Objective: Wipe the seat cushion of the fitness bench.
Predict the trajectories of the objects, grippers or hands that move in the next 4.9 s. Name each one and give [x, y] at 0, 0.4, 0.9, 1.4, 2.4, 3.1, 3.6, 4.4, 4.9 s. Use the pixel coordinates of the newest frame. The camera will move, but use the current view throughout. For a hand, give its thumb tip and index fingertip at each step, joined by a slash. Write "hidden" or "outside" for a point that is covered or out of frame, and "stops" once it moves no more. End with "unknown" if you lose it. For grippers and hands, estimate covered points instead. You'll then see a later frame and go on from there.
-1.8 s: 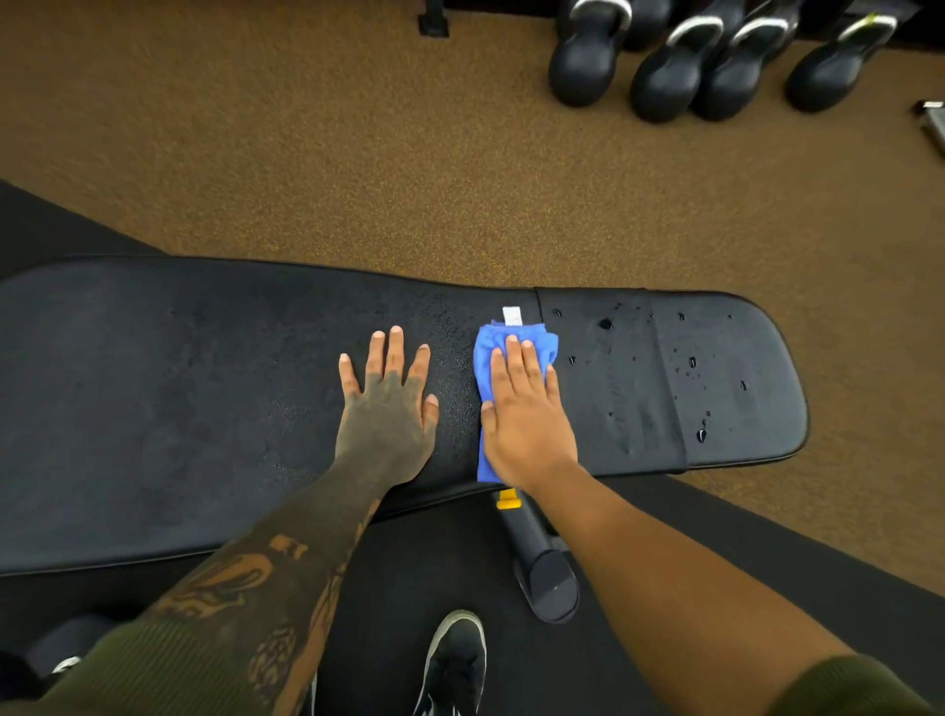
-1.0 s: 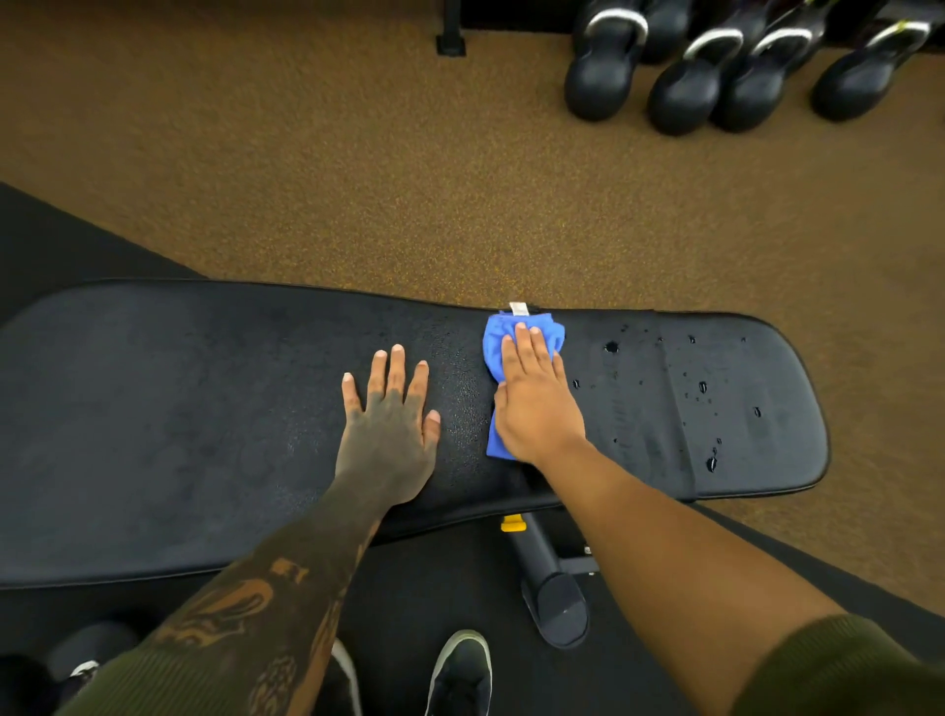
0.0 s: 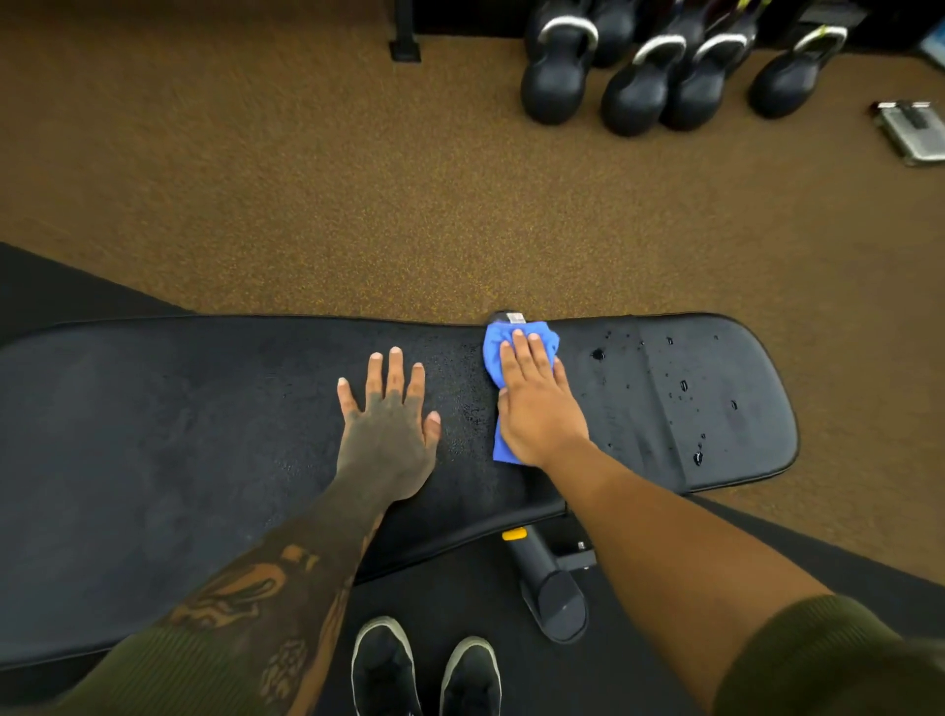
blue towel with white tag: [523, 390] [512, 430] [584, 392] [591, 396] [603, 380] [635, 381] [634, 416] [625, 420] [663, 408]
left hand: [434, 409]/[416, 359] [438, 408]/[418, 361] [489, 402]/[475, 357] [527, 403]/[512, 353] [533, 397]/[515, 350] [540, 398]/[518, 350] [546, 404]/[525, 358] [559, 417]/[544, 368] [571, 418]/[550, 366]
right hand: [508, 386]/[512, 340] [505, 434]/[495, 387] [566, 378]/[561, 345] [567, 388]/[569, 340] [589, 371]/[587, 324] [625, 371]/[624, 325] [622, 409]/[620, 359] [606, 414]/[607, 362] [635, 401]/[644, 354]

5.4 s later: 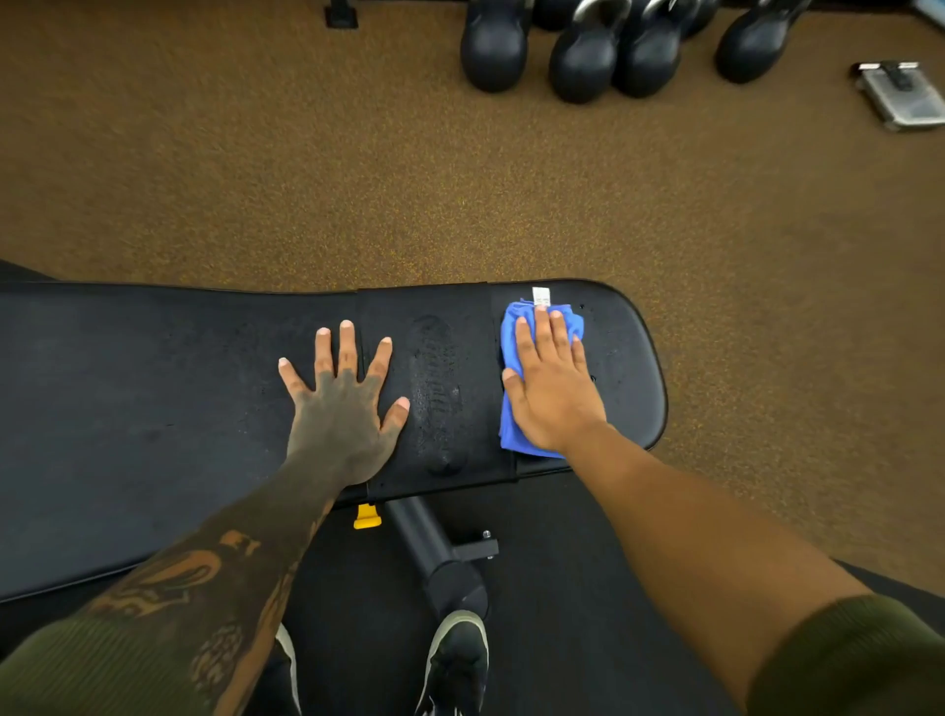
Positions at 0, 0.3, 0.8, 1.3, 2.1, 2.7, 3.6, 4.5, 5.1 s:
blue towel with white tag: [540, 379] [559, 410] [574, 402] [564, 391] [518, 344] [578, 337] [618, 375] [590, 363] [591, 324]
left hand: [403, 396]/[380, 338] [408, 393]/[384, 334] [439, 389]/[422, 338] [447, 390]/[426, 334] [438, 385]/[429, 331] [491, 380]/[476, 326] [498, 374]/[474, 325] stops
right hand: [509, 370]/[524, 319] [539, 400]/[541, 349] [558, 395]/[556, 345] [542, 385]/[543, 334] [493, 326]/[502, 284] [553, 319]/[561, 279] [602, 360]/[603, 319] [572, 352]/[575, 308] [580, 311]/[583, 271]

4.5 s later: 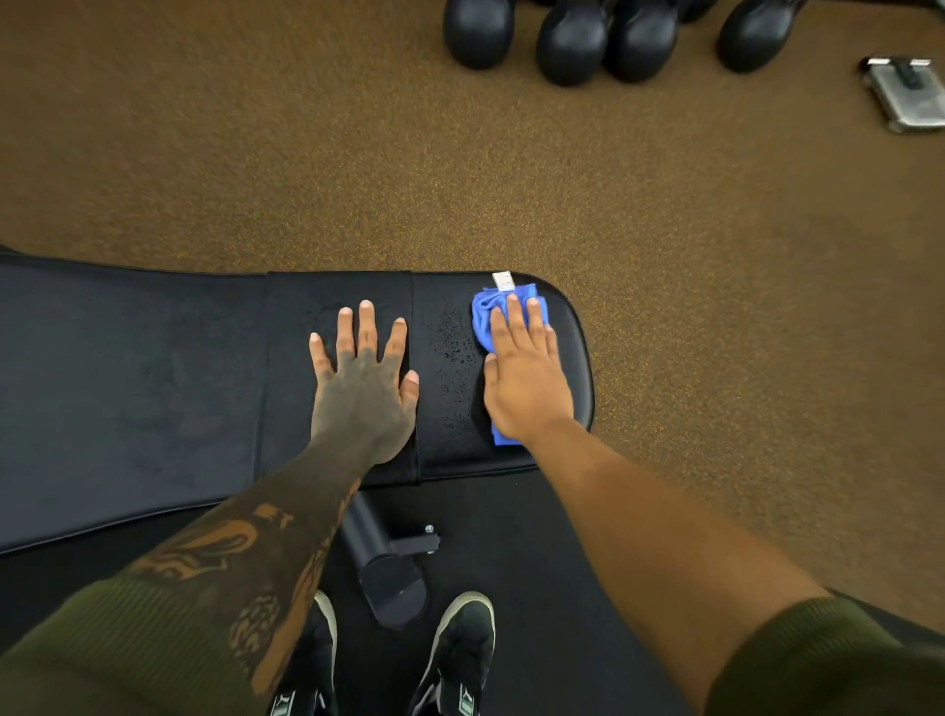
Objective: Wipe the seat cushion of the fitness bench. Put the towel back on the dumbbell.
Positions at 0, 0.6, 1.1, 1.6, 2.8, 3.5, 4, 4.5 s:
blue towel with white tag: [514, 363] [522, 322] [509, 379] [469, 374] [383, 334] outside outside hidden
left hand: [410, 371]/[394, 317] [410, 370]/[397, 318] [408, 371]/[396, 320] [403, 370]/[391, 320] [345, 260]/[404, 282] outside unknown
right hand: [495, 351]/[503, 304] [509, 308]/[517, 265] [491, 380]/[489, 331] [440, 369]/[443, 317] [382, 334]/[371, 266] [36, 314]/[73, 329] outside unknown

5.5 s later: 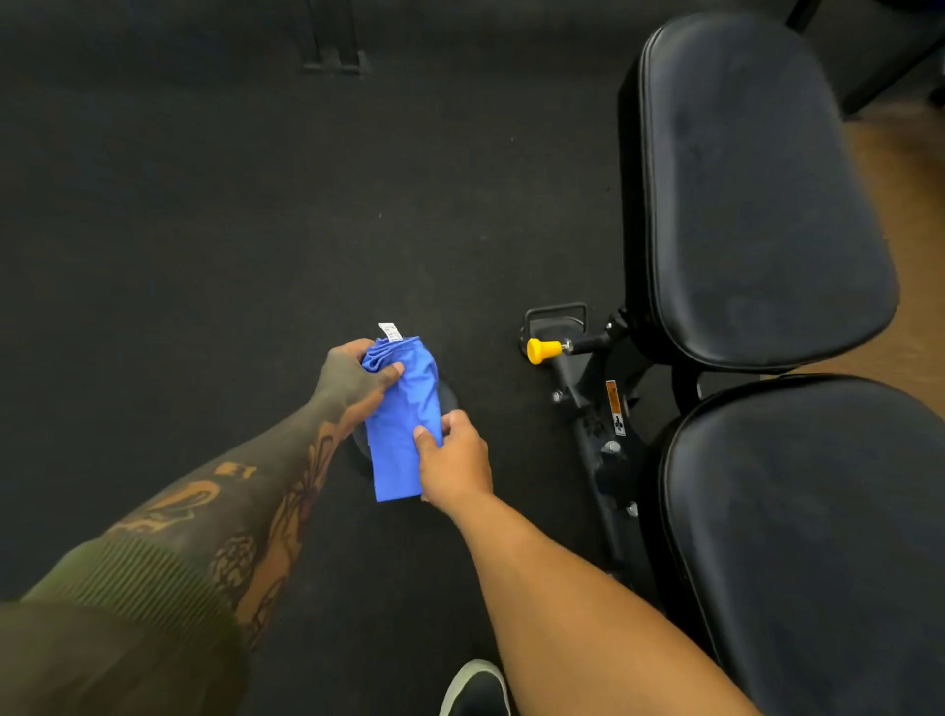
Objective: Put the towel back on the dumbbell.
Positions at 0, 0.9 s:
left hand: [398, 369]/[396, 364] [386, 359]/[376, 360]

